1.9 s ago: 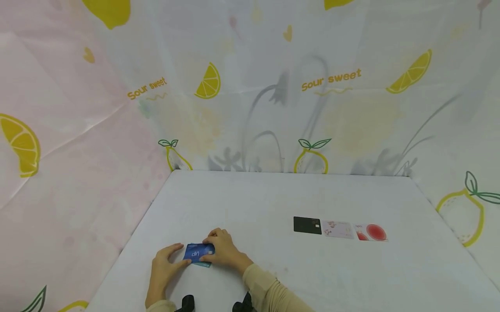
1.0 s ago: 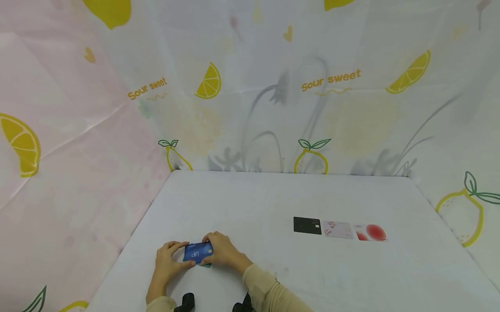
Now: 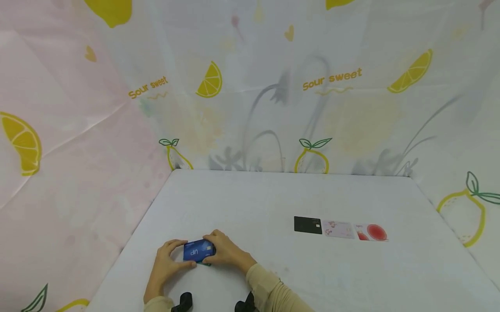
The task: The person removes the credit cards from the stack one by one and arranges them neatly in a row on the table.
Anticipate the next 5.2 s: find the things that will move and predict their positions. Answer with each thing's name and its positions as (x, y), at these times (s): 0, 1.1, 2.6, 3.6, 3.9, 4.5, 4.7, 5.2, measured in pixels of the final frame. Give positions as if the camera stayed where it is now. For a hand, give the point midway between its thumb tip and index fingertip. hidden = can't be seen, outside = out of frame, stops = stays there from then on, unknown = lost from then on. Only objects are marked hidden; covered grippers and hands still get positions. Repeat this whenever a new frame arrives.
dark blue credit card: (198, 250) (208, 241) (236, 224) (259, 216) (263, 215) (264, 214) stops
left hand: (186, 252) (195, 243) (223, 227) (246, 217) (250, 215) (254, 214) stops
right hand: (198, 251) (213, 241) (240, 224) (263, 217) (267, 216) (269, 214) stops

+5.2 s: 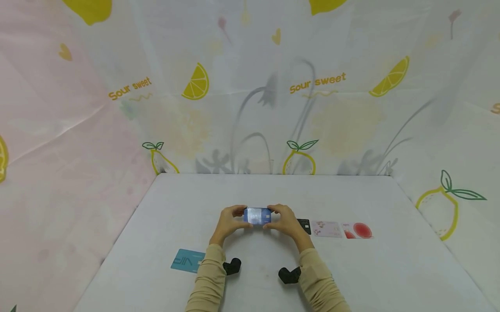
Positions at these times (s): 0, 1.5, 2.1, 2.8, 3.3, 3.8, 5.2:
dark blue credit card: (258, 216) (263, 220) (264, 222) (264, 222) (264, 223) stops
left hand: (245, 216) (253, 221) (253, 222) (253, 223) (253, 222) (255, 223) (258, 224)
right hand: (261, 217) (268, 222) (267, 223) (267, 223) (268, 223) (270, 223) (275, 224)

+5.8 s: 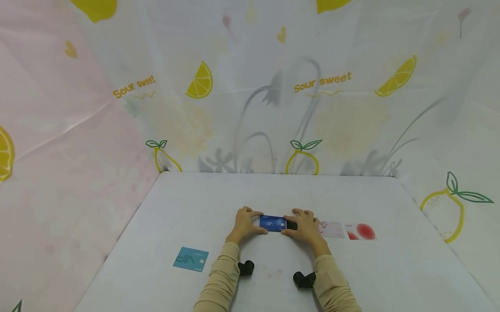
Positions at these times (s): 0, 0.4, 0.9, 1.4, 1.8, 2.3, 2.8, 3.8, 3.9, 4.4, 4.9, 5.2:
left hand: (261, 223) (261, 223) (260, 223) (255, 222) (254, 224) (248, 228) (241, 232) (227, 243) (225, 244) (209, 249) (192, 252) (188, 253)
right hand: (279, 224) (279, 224) (279, 224) (279, 223) (276, 222) (266, 229) (260, 234) (243, 245) (241, 246) (237, 250) (231, 252) (224, 253)

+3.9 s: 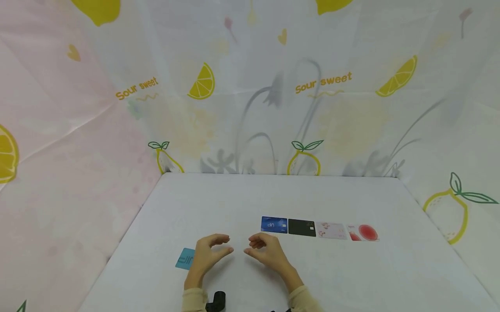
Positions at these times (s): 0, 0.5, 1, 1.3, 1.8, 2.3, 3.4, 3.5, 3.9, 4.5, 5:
teal VIP credit card: (187, 259) (187, 259) (187, 259) (187, 259) (187, 259) (187, 259) (195, 260) (195, 260) (195, 258) (200, 255) (209, 244)
left hand: (226, 244) (210, 250) (194, 252) (190, 253) (185, 254) (186, 257) (188, 258) (188, 258) (187, 257) (187, 257) (193, 246)
right hand: (243, 247) (238, 251) (232, 253) (225, 254) (216, 256) (206, 259) (197, 265) (197, 265) (196, 261) (203, 256) (212, 245)

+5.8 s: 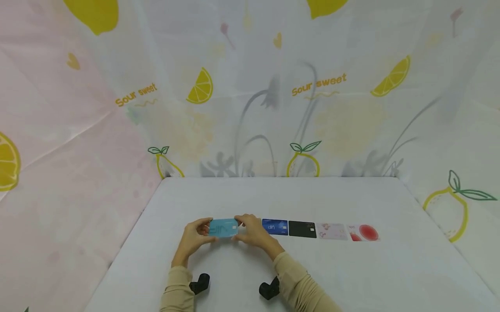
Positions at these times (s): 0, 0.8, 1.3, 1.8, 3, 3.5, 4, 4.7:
teal VIP credit card: (223, 228) (235, 219) (238, 217) (240, 219) (244, 222) (246, 222) stops
left hand: (210, 230) (222, 220) (227, 218) (229, 219) (233, 223) stops
right hand: (228, 229) (239, 219) (242, 218) (244, 220) (249, 222) (251, 223) (252, 224) (253, 226)

